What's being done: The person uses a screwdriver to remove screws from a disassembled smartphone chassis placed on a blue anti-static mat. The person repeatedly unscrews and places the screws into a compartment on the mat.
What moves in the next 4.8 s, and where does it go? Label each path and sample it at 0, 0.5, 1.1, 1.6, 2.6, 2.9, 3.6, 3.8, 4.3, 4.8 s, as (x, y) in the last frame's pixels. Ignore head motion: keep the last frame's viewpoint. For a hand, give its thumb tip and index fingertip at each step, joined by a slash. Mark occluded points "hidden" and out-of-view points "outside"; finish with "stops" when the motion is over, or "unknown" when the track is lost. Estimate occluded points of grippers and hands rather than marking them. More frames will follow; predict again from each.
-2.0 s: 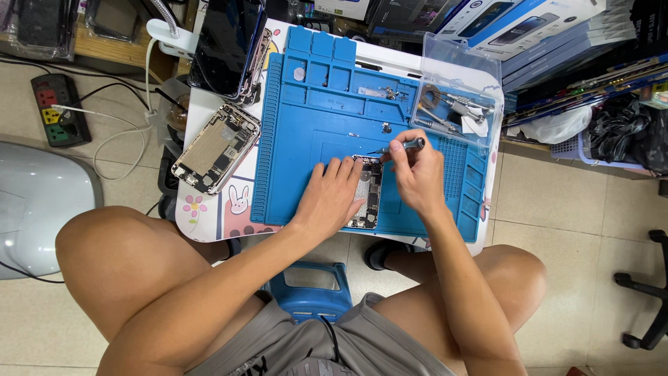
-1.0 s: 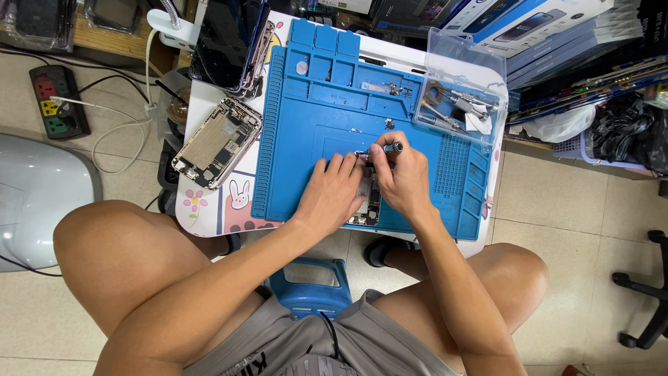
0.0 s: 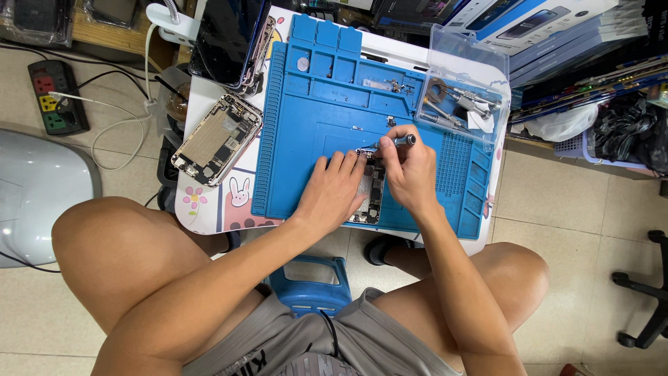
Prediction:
blue and silver precision screwdriver: (388, 143) (393, 138) (389, 139) (389, 139) (392, 140) (393, 141) (417, 137) (421, 137) (385, 150) (368, 160)
left hand: (365, 195)/(362, 159) (365, 193)/(360, 158) (348, 164)/(348, 140) (345, 160)/(350, 144) (342, 164)/(349, 145) (346, 166)/(356, 145) (350, 168)/(355, 140) (350, 169)/(354, 139) (348, 175)/(349, 143) (349, 176)/(348, 143)
right hand: (385, 138)/(386, 142) (389, 133)/(382, 135) (382, 133)/(376, 136) (381, 135)/(375, 137) (384, 130)/(382, 138) (385, 129)/(381, 139) (410, 125)/(406, 135) (416, 123)/(411, 135) (383, 148)/(377, 150) (366, 164)/(361, 153)

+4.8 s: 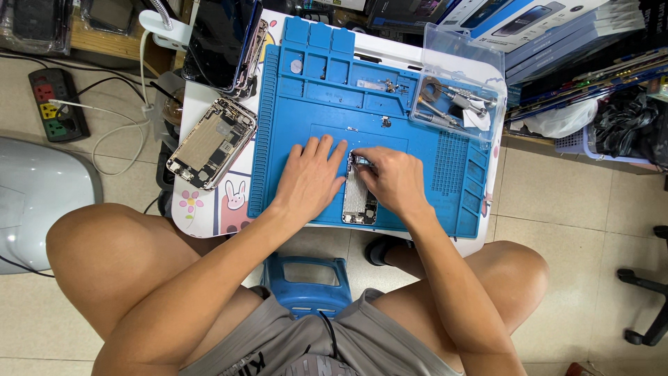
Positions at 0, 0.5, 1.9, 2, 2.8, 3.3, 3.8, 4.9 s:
blue and silver precision screwdriver: (362, 161) (362, 157) (366, 156) (366, 157) (390, 129) (382, 118) (360, 107) (445, 164)
small metal phone bracket: hidden hidden hidden hidden (374, 128) (366, 116) (348, 112) (354, 113)
left hand: (344, 177)/(342, 144) (344, 177)/(342, 145) (343, 176)/(341, 142) (343, 177)/(340, 142) (342, 180)/(340, 142) (343, 181)/(342, 142) (342, 183)/(342, 144) (355, 139)/(338, 111)
right hand: (361, 165)/(355, 154) (360, 164)/(359, 151) (360, 164)/(366, 151) (359, 163)/(365, 151) (379, 134)/(383, 127) (370, 125)/(373, 116) (354, 117)/(357, 106) (451, 146)/(422, 148)

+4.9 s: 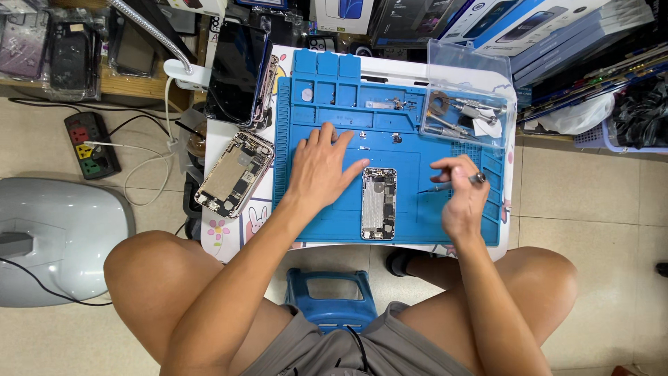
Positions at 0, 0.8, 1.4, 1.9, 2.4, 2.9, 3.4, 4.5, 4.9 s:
blue and silver precision screwdriver: (455, 184) (435, 188) (425, 182) (424, 183) (424, 182) (423, 182) (421, 183) (415, 172) (402, 170)
left hand: (366, 162)/(349, 136) (377, 189)/(360, 138) (379, 192)/(359, 142) (379, 189)/(358, 137) (379, 184)/(363, 135) stops
right hand: (460, 166)/(431, 168) (451, 173)/(418, 180) (435, 168)/(408, 176) (434, 169)/(406, 178) (433, 169)/(405, 178) (433, 169)/(405, 178) (429, 170)/(402, 179) (402, 167)/(401, 166) (389, 165)/(388, 163)

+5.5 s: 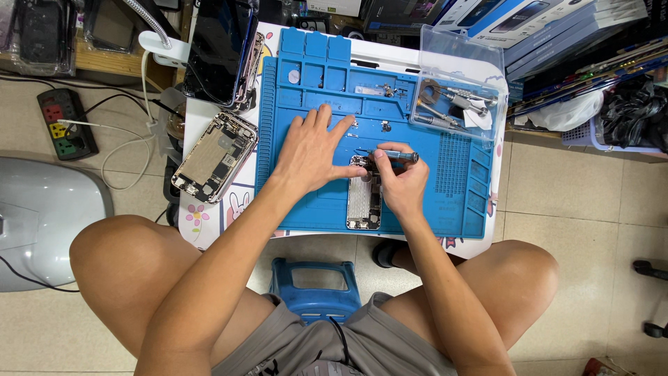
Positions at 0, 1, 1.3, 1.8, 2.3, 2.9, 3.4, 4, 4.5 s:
blue and silver precision screwdriver: (391, 155) (391, 129) (388, 128) stops
left hand: (366, 176)/(349, 120) (363, 167)/(347, 125) (362, 169)/(347, 128) (365, 169)/(350, 123) (365, 167)/(349, 120) (365, 163)/(352, 118) stops
right hand: (379, 150)/(377, 148) (385, 126)/(385, 124) (381, 125)/(382, 123) (380, 125)/(381, 122) (380, 124)/(380, 120) (379, 123)/(379, 120) (379, 124)/(378, 121) stops

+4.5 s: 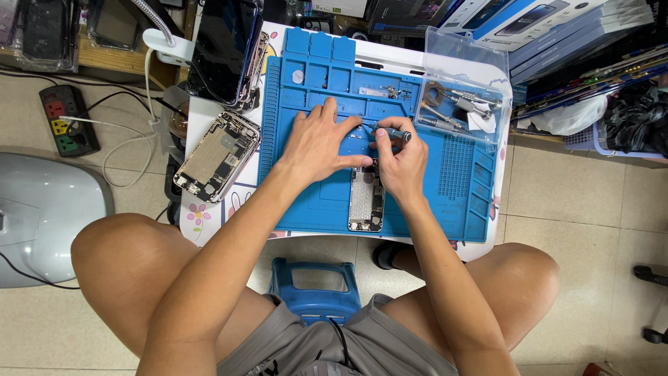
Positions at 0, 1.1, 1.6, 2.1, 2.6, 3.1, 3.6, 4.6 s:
left hand: (371, 162)/(357, 122) (372, 162)/(354, 120) (369, 163)/(354, 125) (368, 163)/(352, 124) (365, 162)/(350, 121) (364, 165)/(356, 133) (371, 178)/(360, 133) (369, 181)/(359, 133)

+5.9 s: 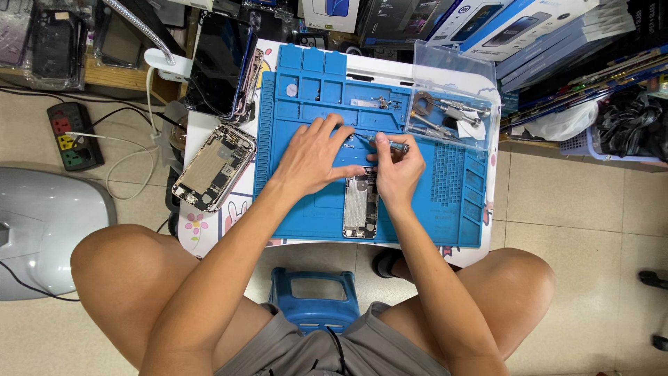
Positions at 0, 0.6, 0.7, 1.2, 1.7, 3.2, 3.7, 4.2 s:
blue and silver precision screwdriver: (384, 143) (385, 142) (386, 143) (414, 145) (395, 155) (385, 148) stops
left hand: (367, 170)/(351, 133) (369, 167)/(350, 134) (370, 167)/(351, 134) (370, 166)/(352, 133) (356, 181)/(351, 138) (352, 170)/(341, 140) (357, 169)/(346, 139) (365, 176)/(353, 141)
right hand: (380, 135)/(381, 141) (379, 135)/(381, 141) (382, 135)/(383, 141) (407, 133)/(406, 139) (393, 143)/(392, 151) (384, 138)/(380, 143) stops

